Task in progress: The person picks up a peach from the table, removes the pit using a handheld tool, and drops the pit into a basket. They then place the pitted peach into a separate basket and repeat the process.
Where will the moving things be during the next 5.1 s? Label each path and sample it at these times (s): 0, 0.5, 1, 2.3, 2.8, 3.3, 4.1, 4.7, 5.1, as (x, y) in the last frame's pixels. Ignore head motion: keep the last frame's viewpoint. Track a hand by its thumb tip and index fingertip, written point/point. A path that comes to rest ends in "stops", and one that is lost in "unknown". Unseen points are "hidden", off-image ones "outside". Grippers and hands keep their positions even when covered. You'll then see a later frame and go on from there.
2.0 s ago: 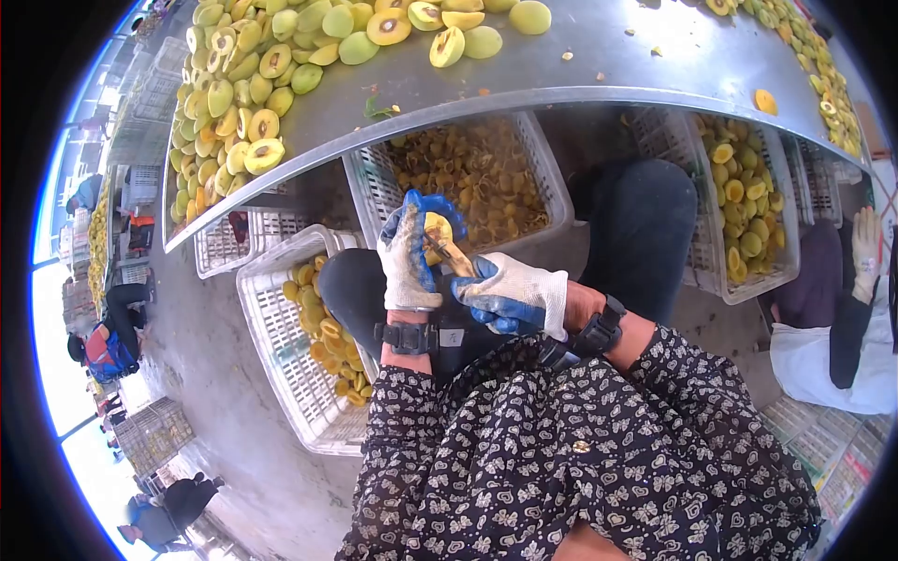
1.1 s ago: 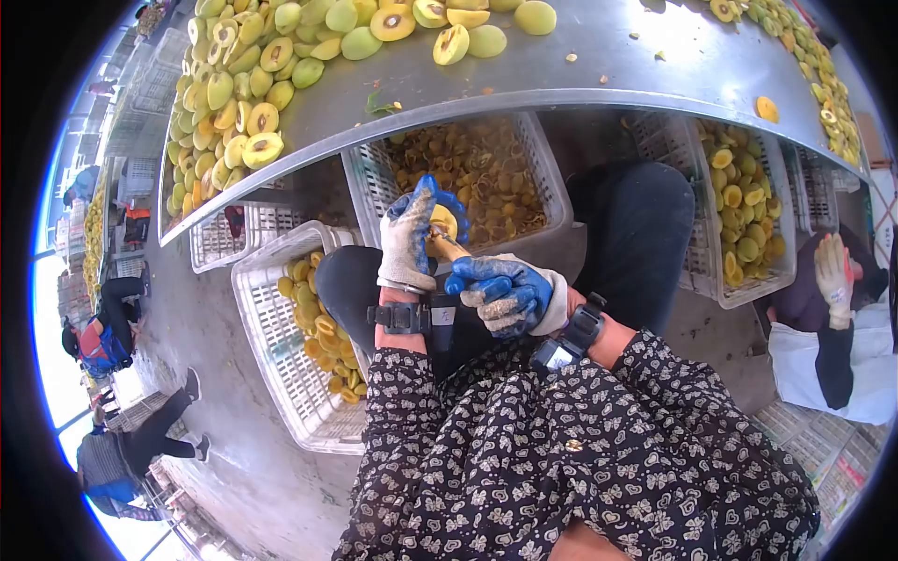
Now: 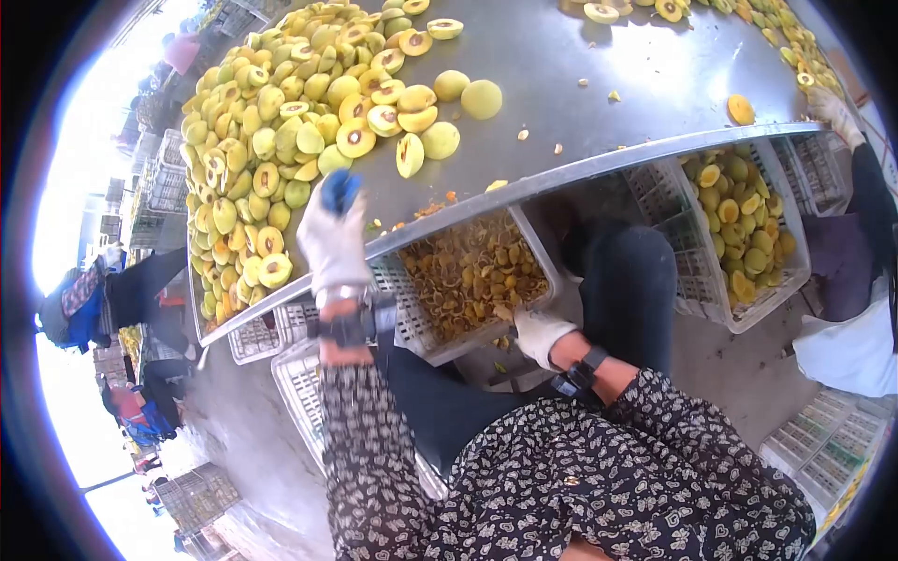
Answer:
wooden-handled pitting tool: (507, 314) (503, 305) (443, 322) (435, 355) (495, 324) (494, 322) (433, 317) (435, 346) (432, 355)
yellow peach half: (410, 154) (400, 169) (392, 318) (428, 325) (315, 380) hidden hidden hidden hidden
yellow-green peach half: (439, 140) (439, 140) (439, 140) (439, 140) (439, 140) (447, 137) (385, 310) (417, 320) (427, 321)
left hand: (361, 192)/(341, 173) (391, 162)/(386, 155) (346, 314)/(373, 290) (388, 296)/(426, 301) (290, 364)/(292, 356) (459, 150)/(439, 118) (340, 305)/(365, 279) (372, 307)/(404, 301) (393, 298)/(424, 301)
right hand: (517, 333)/(518, 322) (508, 329)/(516, 326) (459, 359)/(467, 338) (453, 366)/(448, 391) (509, 350)/(516, 340) (511, 338)/(491, 319) (446, 356)/(461, 343) (457, 375)/(465, 363) (452, 367)/(449, 393)

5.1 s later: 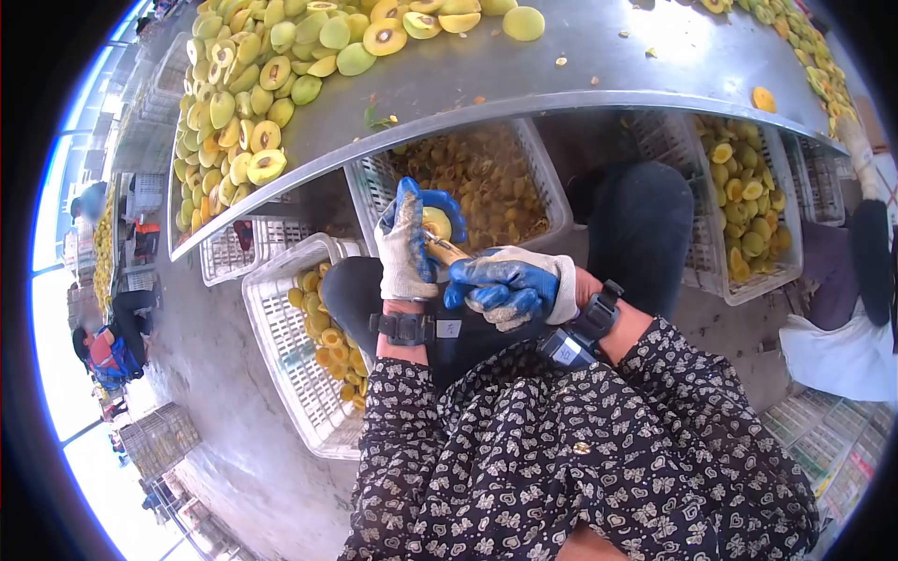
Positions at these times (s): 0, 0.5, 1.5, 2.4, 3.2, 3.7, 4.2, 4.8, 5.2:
wooden-handled pitting tool: (446, 252) (500, 238) (511, 220) (431, 241) (453, 263) (454, 268) (453, 273) (455, 262) (448, 243)
yellow-green peach half: (435, 226) (312, 274) hidden hidden hidden hidden hidden hidden hidden
yellow-green peach half: (523, 24) (523, 24) (479, 34) (402, 226) (434, 242) (436, 247) (437, 258) (446, 235) (433, 218)
left hand: (406, 188)/(439, 200) (287, 267)/(293, 258) (482, 13)/(486, 12) (352, 207)/(396, 189) (399, 206)/(428, 212) (404, 204)/(434, 216) (412, 214)/(439, 229) (431, 195)/(450, 212) (395, 185)/(426, 185)
right hand: (468, 269)/(461, 300) (516, 260)/(500, 235) (509, 242)/(513, 247) (448, 281)/(460, 257) (457, 298)/(465, 299) (455, 303)/(463, 305) (457, 307)/(458, 310) (473, 277)/(464, 298) (468, 258)/(453, 282)

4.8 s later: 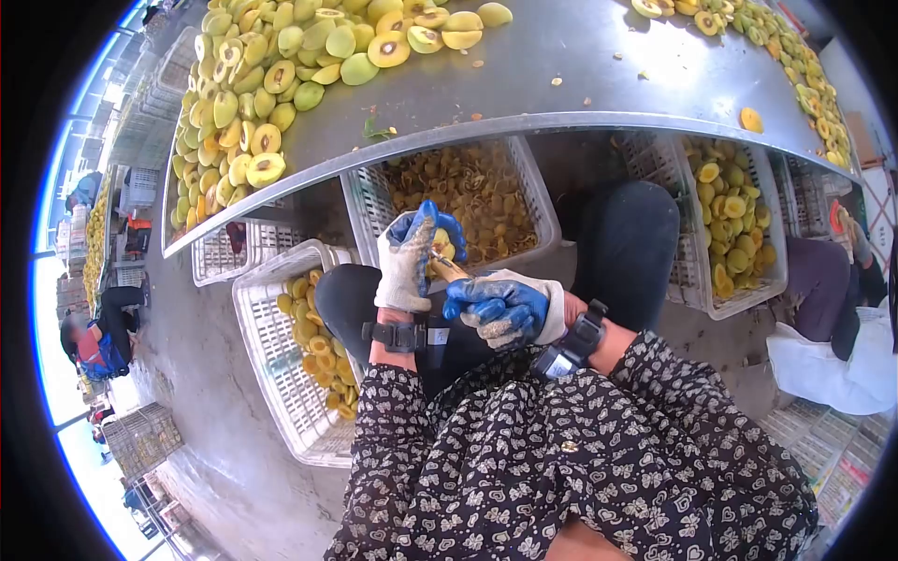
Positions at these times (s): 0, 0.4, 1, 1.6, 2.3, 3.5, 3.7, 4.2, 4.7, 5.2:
wooden-handled pitting tool: (449, 271) (444, 252) (474, 242) (478, 218) (442, 186) (436, 267) (435, 267) (461, 285) (460, 288) (454, 267)
yellow-green peach half: (441, 245) (428, 228) hidden hidden hidden hidden hidden hidden hidden hidden
yellow peach half: (389, 49) (389, 49) (389, 49) (397, 77) (411, 218) (417, 253) (415, 252) (439, 270) (445, 265) (452, 247)
left hand: (428, 206)/(446, 223) (394, 195)/(424, 196) (269, 196)/(260, 188) (405, 81)/(389, 69) (381, 213)/(398, 206) (365, 228)/(414, 217) (364, 226)/(414, 221) (409, 219)/(446, 238) (423, 216)/(454, 234) (432, 209)/(455, 219)
right hand: (466, 286)/(457, 306) (462, 268)/(447, 290) (478, 266)/(488, 267) (481, 242)/(493, 247) (423, 221)/(436, 223) (464, 297)/(468, 281) (461, 298)/(464, 287) (464, 317)/(477, 314) (460, 313)/(465, 319) (470, 280)/(453, 305)

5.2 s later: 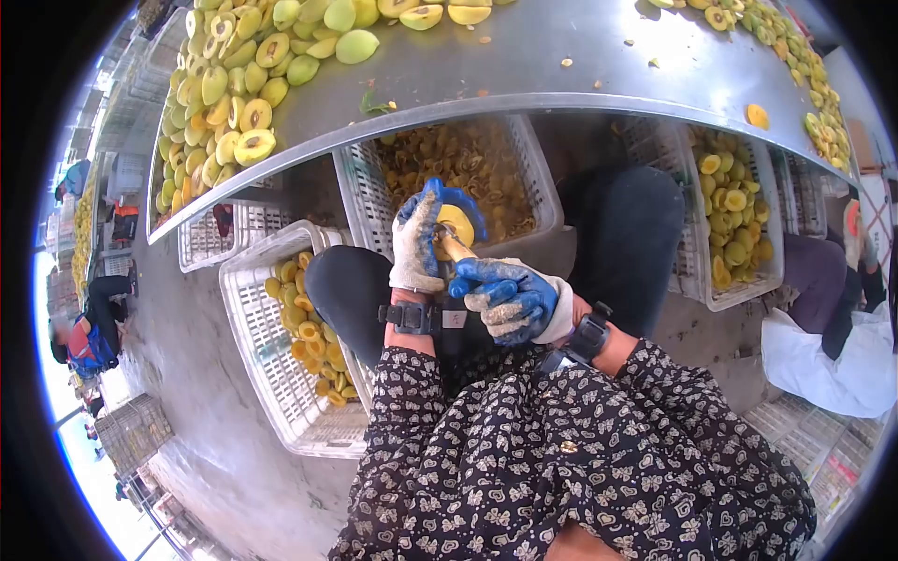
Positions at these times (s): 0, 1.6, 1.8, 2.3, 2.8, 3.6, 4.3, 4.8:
wooden-handled pitting tool: (457, 250) (488, 194) (472, 160) (424, 201) (430, 229) (456, 251) (437, 254) (427, 256)
pale green peach half: (340, 14) (319, 97) (348, 136) (383, 186) (407, 206) (436, 226) (424, 230) (411, 228)
left hand: (433, 187)/(457, 199) (279, 87)/(324, 67) (303, 133)/(339, 104) (372, 178)/(384, 156) (366, 187)/(401, 181) (410, 193)/(434, 202) (399, 201)/(413, 207) (384, 204)/(397, 206)
right hand: (474, 263)/(457, 291) (488, 221)/(492, 220) (472, 206)/(481, 202) (437, 244)/(456, 221) (443, 268)/(458, 259) (456, 284)/(471, 282) (436, 285)/(448, 288) (430, 291)/(435, 286)

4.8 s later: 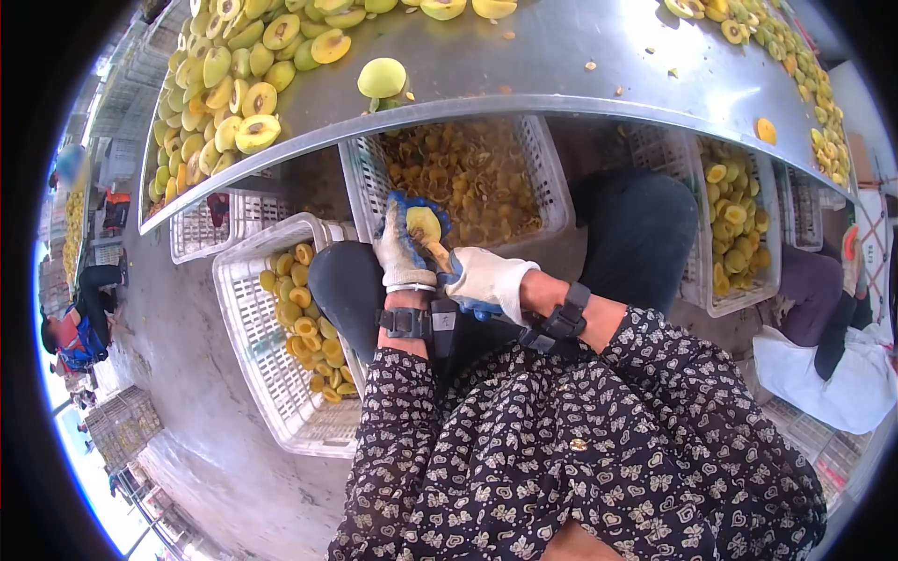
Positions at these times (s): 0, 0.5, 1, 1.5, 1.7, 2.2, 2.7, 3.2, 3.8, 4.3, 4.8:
wooden-handled pitting tool: (439, 255) (447, 248) (453, 255) (479, 223) (481, 192) (502, 212) (505, 196) (436, 207) (442, 234) (449, 259) (457, 257)
pale green peach half: (422, 226) (437, 222) (446, 226) (431, 233) (376, 233) hidden hidden hidden hidden hidden hidden
pale green peach half: (382, 77) (382, 77) (382, 77) (382, 77) (382, 77) (382, 77) (335, 85) (383, 200) (406, 220) (431, 231) (443, 230)
left hand: (394, 199)/(407, 202) (412, 192)/(430, 190) (428, 193)/(443, 195) (402, 195)/(426, 196) (328, 208)/(362, 197) (318, 127)/(290, 111) (314, 67)/(342, 51) (336, 179)/(382, 147) (356, 198)/(395, 170) (396, 195)/(425, 194) (428, 189)/(451, 204)
right hand: (442, 292)/(446, 286) (464, 269)/(465, 276) (464, 277)/(467, 289) (489, 260)/(505, 249) (504, 240)/(513, 226) (526, 243)/(514, 220) (513, 225)/(518, 224) (444, 249)/(459, 232) (457, 280)/(473, 260) (451, 299)/(462, 296) (482, 275)/(460, 299)

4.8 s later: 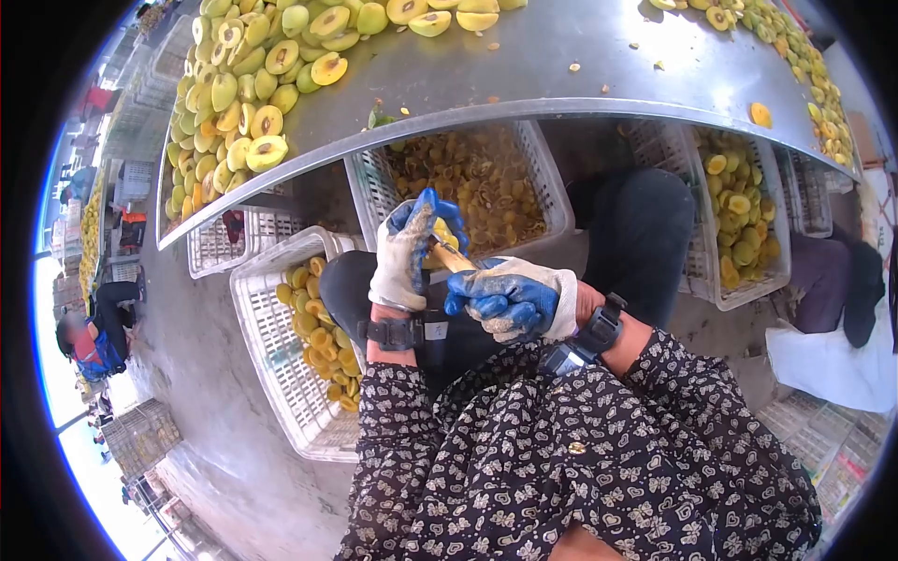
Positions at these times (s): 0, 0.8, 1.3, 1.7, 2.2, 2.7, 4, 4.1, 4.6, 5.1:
wooden-handled pitting tool: (452, 258) (467, 252) (493, 230) (492, 225) (488, 215) (483, 140) (474, 265) (476, 262) (501, 235) (493, 227)
pale green peach half: (442, 236) (460, 229) (341, 241) hidden hidden hidden hidden hidden hidden hidden
orange-yellow peach half: (328, 69) (328, 69) (328, 69) (328, 69) (348, 75) (446, 165) (455, 232) (454, 229) (286, 271) hidden
left hand: (423, 197)/(446, 209) (444, 192)/(463, 204) (290, 239)/(322, 216) (273, 159)/(261, 152) (361, 78)/(342, 69) (403, 166)/(431, 151) (423, 184)/(455, 197) (425, 181)/(456, 195) (287, 251)/(276, 240) (419, 7)/(400, 5)
right hand: (477, 274)/(456, 298) (492, 267)/(473, 297) (503, 255)/(505, 240) (505, 246)/(513, 239) (499, 240)/(509, 237) (460, 164)/(461, 165) (480, 301)/(491, 306) (487, 289)/(490, 297) (506, 257)/(507, 241) (503, 251)/(513, 241)

